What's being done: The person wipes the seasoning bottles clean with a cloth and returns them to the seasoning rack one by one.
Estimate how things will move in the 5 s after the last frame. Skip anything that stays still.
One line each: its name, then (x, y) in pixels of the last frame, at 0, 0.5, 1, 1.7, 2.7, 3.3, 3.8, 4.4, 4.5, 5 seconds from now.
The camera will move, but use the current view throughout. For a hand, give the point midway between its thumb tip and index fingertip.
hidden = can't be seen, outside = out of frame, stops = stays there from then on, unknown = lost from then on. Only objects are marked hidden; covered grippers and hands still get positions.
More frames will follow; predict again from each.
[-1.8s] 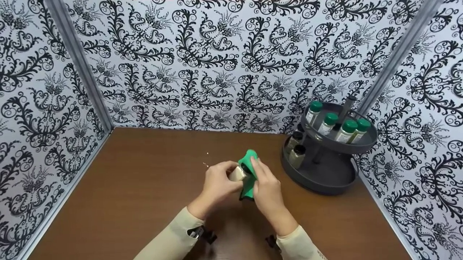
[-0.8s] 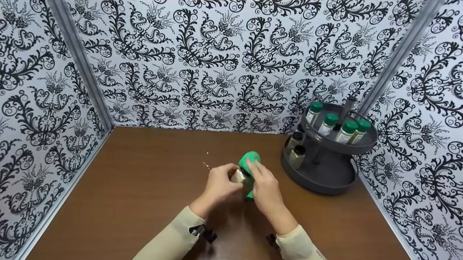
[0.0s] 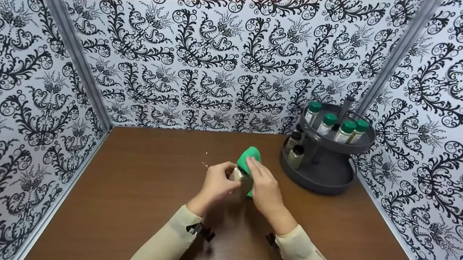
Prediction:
black-capped seasoning bottle: (238, 176) (239, 168) (239, 169) (236, 166) (238, 168) (239, 170) (239, 168) (241, 169) stops
green cleaning cloth: (247, 163) (244, 189) (243, 192) (235, 196) (245, 186) (250, 179) (249, 183) (251, 181) (251, 180) (254, 178)
left hand: (241, 177) (241, 171) (242, 171) (239, 168) (240, 169) (241, 171) stops
right hand: (254, 169) (251, 174) (250, 175) (247, 177) (251, 173) (256, 170) stops

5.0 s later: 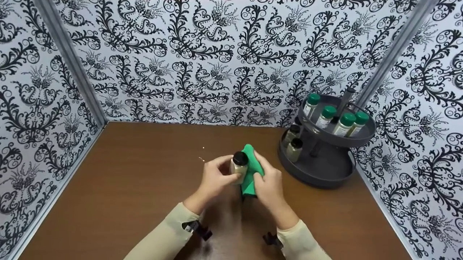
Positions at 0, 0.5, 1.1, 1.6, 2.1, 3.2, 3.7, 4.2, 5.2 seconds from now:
black-capped seasoning bottle: (239, 166) (239, 166) (237, 165) (234, 162) (236, 164) (239, 167) (234, 161) (230, 159) (227, 173)
green cleaning cloth: (251, 173) (249, 177) (247, 177) (237, 193) (245, 180) (249, 179) (236, 192) (245, 183) (261, 165)
left hand: (240, 167) (240, 166) (239, 166) (236, 163) (238, 165) (240, 167) (237, 164) (233, 161) (228, 172)
right hand: (253, 165) (253, 166) (253, 167) (243, 177) (250, 167) (253, 167) (245, 174) unknown

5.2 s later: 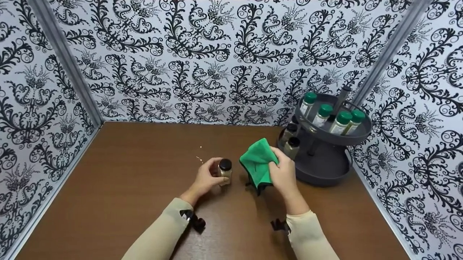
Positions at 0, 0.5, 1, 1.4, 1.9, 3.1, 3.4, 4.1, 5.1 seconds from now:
black-capped seasoning bottle: (225, 172) (224, 173) (227, 173) (230, 172) (235, 164) (238, 163) (237, 163) (237, 162) (239, 165)
green cleaning cloth: (258, 164) (260, 163) (258, 165) (252, 169) (244, 183) (238, 191) (247, 172) (243, 179) (249, 177)
left hand: (225, 172) (224, 169) (228, 174) (230, 174) (237, 167) (239, 165) (238, 166) (238, 165) (241, 167)
right hand: (271, 156) (274, 154) (271, 156) (262, 160) (247, 168) (248, 176) (251, 165) (250, 168) (253, 165)

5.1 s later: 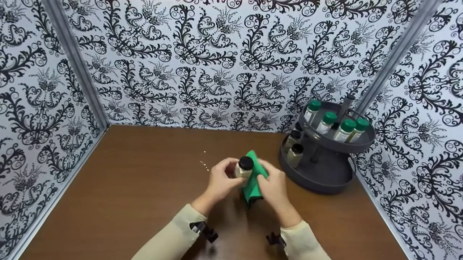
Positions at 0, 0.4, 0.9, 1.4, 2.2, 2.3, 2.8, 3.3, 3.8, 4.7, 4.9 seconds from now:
black-capped seasoning bottle: (244, 170) (243, 168) (241, 167) (242, 169) (241, 169) (240, 167) (239, 165) (241, 169) (236, 165) (229, 175) (228, 175)
green cleaning cloth: (253, 182) (243, 195) (248, 187) (252, 181) (250, 182) (245, 189) (242, 191) (248, 185) (250, 186) (263, 173) (262, 173)
left hand: (246, 172) (245, 170) (243, 171) (243, 171) (242, 171) (242, 170) (242, 169) (243, 172) (238, 169) (230, 177) (229, 178)
right hand: (257, 170) (251, 178) (253, 174) (255, 171) (255, 171) (251, 174) (249, 175) (253, 173) (260, 176) (276, 164) (276, 164)

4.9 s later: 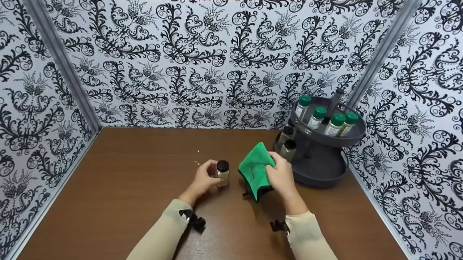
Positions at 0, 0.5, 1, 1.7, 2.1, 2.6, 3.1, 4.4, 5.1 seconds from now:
black-capped seasoning bottle: (222, 173) (222, 174) (223, 175) (229, 174) (235, 165) (238, 169) (235, 165) stops
green cleaning cloth: (255, 170) (254, 170) (253, 172) (250, 173) (245, 178) (249, 173) (240, 188) (240, 185) (247, 178)
left hand: (223, 176) (221, 172) (226, 174) (229, 176) (237, 166) (239, 170) (237, 167) stops
right hand: (268, 160) (267, 161) (265, 161) (260, 164) (248, 170) (254, 164) (247, 173) (247, 170) (252, 166)

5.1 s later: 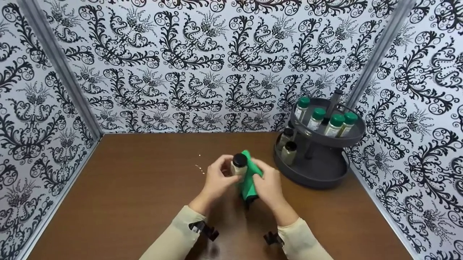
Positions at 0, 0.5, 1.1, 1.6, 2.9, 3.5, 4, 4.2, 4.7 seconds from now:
black-capped seasoning bottle: (239, 167) (238, 166) (239, 165) (239, 166) (240, 167) (240, 167) (234, 169) (232, 173) (228, 175)
green cleaning cloth: (249, 181) (242, 191) (241, 194) (250, 176) (247, 190) (248, 188) (259, 178) (261, 175) (257, 178)
left hand: (241, 170) (241, 169) (242, 168) (242, 169) (242, 171) (243, 170) (236, 172) (233, 175) (228, 177)
right hand: (253, 169) (250, 174) (249, 175) (254, 170) (253, 177) (253, 174) (267, 169) (272, 165) (267, 167)

